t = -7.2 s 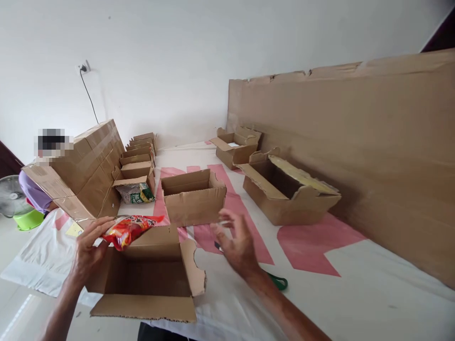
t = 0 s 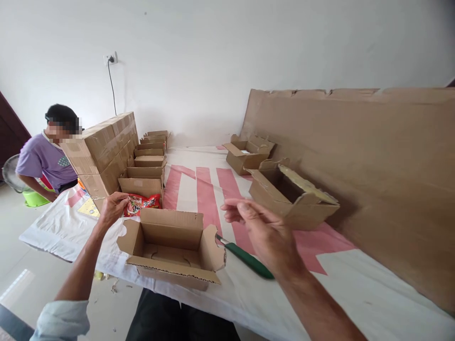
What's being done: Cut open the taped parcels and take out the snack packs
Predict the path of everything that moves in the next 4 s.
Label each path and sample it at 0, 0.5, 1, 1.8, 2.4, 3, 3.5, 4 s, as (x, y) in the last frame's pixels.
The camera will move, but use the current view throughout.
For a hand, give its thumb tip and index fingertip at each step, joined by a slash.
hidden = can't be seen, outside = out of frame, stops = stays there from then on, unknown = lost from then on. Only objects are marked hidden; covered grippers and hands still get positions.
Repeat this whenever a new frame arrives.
open cardboard box with notched side flaps: (172, 248) (178, 241) (176, 244) (173, 248) (173, 252) (172, 255) stops
left hand: (127, 200)/(133, 199) (155, 248)/(152, 218) unknown

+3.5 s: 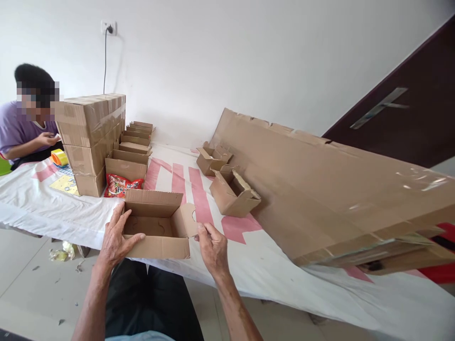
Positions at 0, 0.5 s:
right hand: (198, 222)/(199, 237) (186, 227)/(189, 234)

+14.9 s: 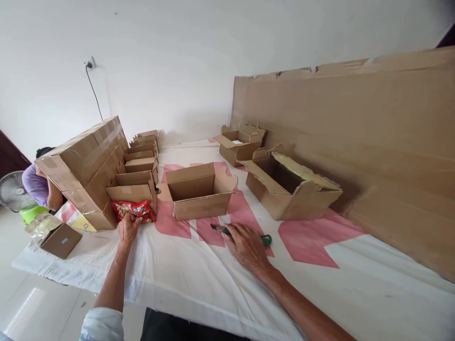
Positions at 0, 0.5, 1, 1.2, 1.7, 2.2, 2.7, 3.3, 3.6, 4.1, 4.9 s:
left hand: (139, 217)/(134, 222) (140, 214)/(136, 217) (143, 217)/(135, 217) (141, 215)/(133, 211) (140, 216)/(135, 212) (141, 211)/(136, 208) (138, 213)/(136, 210) (127, 219)/(119, 215) (132, 220)/(116, 214) (136, 217)/(124, 218) (129, 219)/(120, 213)

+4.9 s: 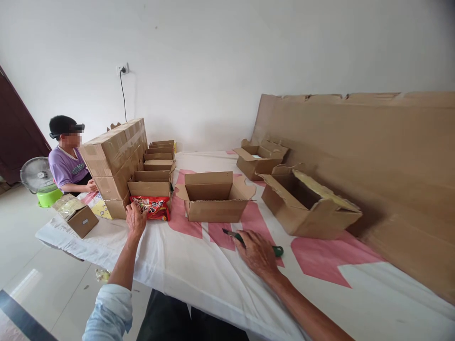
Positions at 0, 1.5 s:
left hand: (145, 210)/(137, 204) (151, 224)/(148, 209)

